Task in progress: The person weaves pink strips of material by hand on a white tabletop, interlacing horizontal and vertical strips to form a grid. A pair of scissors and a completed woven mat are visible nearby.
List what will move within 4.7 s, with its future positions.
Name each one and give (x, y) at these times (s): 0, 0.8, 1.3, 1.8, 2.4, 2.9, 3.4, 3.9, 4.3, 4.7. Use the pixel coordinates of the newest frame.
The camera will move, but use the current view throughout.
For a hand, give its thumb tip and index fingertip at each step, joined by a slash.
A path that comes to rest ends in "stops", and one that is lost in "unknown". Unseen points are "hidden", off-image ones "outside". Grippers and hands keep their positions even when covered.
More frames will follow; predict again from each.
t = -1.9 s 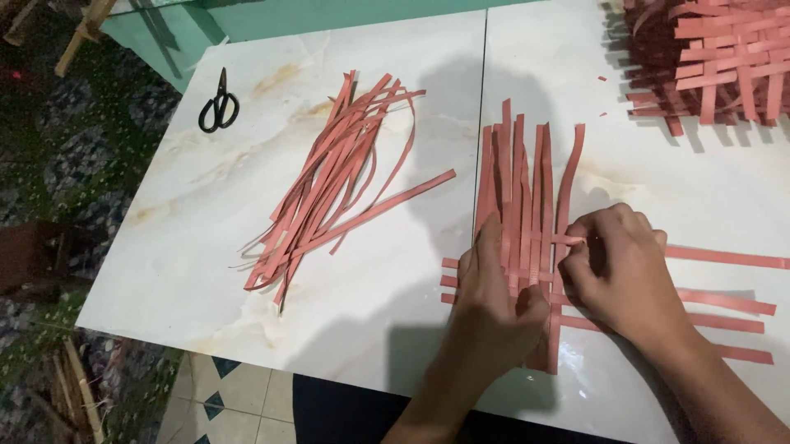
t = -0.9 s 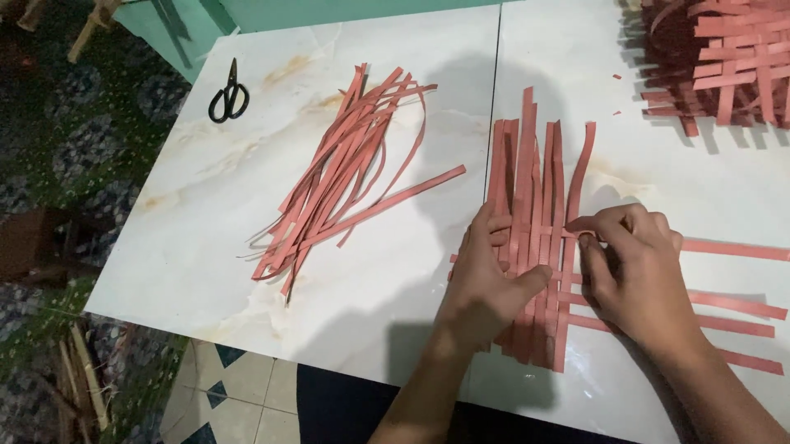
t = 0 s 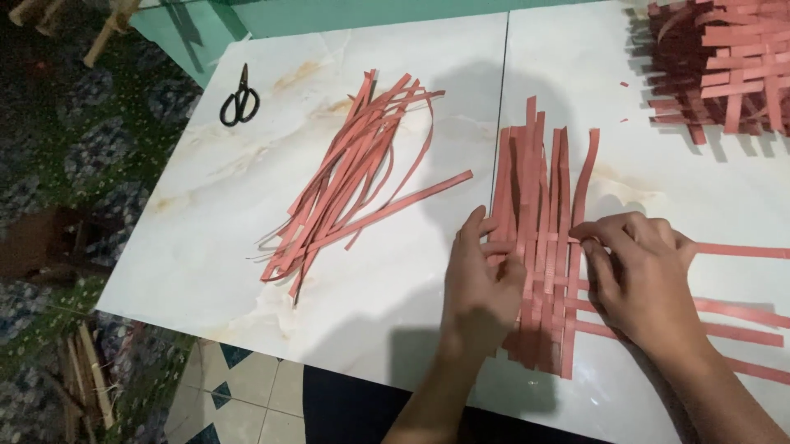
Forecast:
long pink weaving strip: (704, 248) (695, 244) (706, 244) (718, 242) (721, 245) (724, 247) (722, 246) (721, 246) (714, 243) (713, 239)
left hand: (513, 258)/(481, 209) (508, 243)/(489, 200) (498, 238)/(491, 205) (499, 242)/(499, 215) (498, 236)/(497, 202) (492, 236)/(494, 210) (491, 243)/(497, 219) (498, 229)/(496, 208) (493, 166)/(505, 151) (496, 130)/(501, 94)
right hand: (594, 245)/(573, 240) (591, 243)/(588, 236) (597, 244)/(591, 240) (598, 242)/(584, 235) (600, 244)/(587, 233) (598, 241)/(585, 232) (595, 240)/(580, 231) stops

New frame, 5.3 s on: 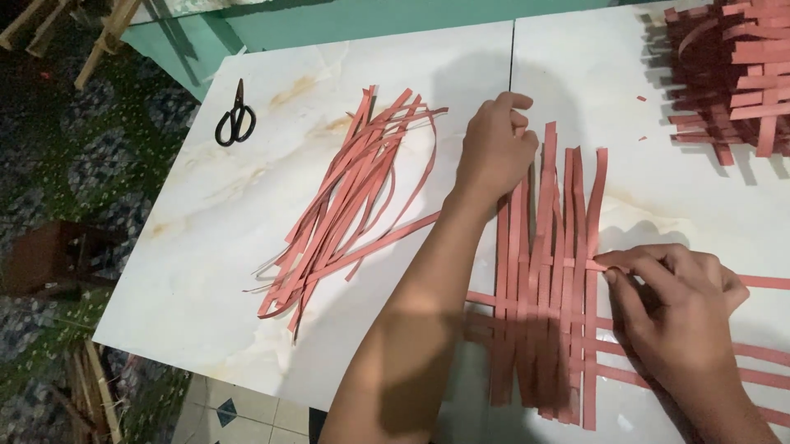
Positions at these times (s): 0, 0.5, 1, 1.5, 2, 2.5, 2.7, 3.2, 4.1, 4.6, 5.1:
long pink weaving strip: (753, 281) (754, 282) (754, 283) (754, 282) (756, 283) (757, 284) (757, 285) (766, 296) (749, 279) stops
left hand: (523, 133)/(528, 106) (531, 175)/(547, 165) (498, 206)/(505, 183) (502, 184)/(504, 175) (512, 176)/(519, 178) (506, 237)/(527, 234) (496, 259)/(530, 234) (503, 265)/(531, 222) (488, 261)/(516, 226) (484, 263)/(504, 213) (502, 319)/(502, 235)
right hand: (617, 276)/(603, 270) (618, 278)/(602, 272) (615, 278)/(599, 269) (617, 276)/(599, 271) (618, 276)/(601, 271) (616, 276)/(608, 267) (610, 283)/(618, 266) (627, 287)/(626, 272) (613, 281)/(609, 275) (630, 283)/(613, 275) (626, 280)/(613, 269)

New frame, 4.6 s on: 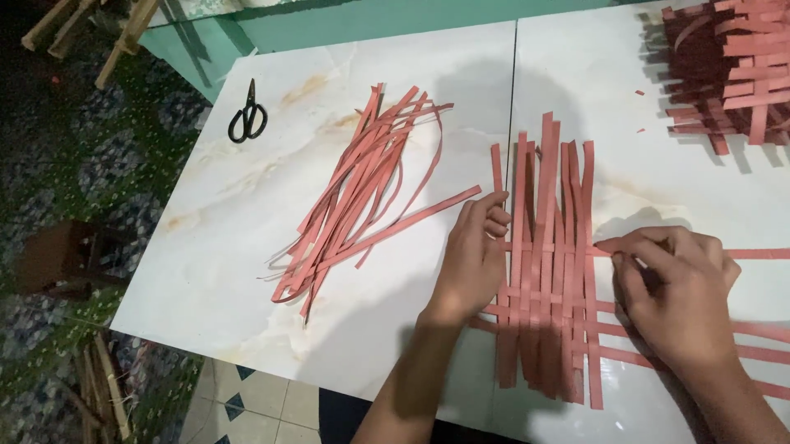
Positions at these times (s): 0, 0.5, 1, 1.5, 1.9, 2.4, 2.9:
long pink weaving strip: (737, 254) (740, 257) (740, 255) (745, 277) (742, 295) (752, 290) (755, 294)
left hand: (486, 244)/(505, 196) (503, 290)/(503, 214) (506, 289)/(502, 223) (504, 289)/(487, 219) (504, 291)/(499, 239) (513, 330)/(503, 254) (495, 340)/(501, 251)
right hand: (625, 262)/(609, 255) (622, 259)/(609, 249) (625, 262)/(604, 256) (628, 272)/(606, 264) (624, 267)/(608, 277) (622, 261)/(612, 277) (618, 370)/(608, 249)

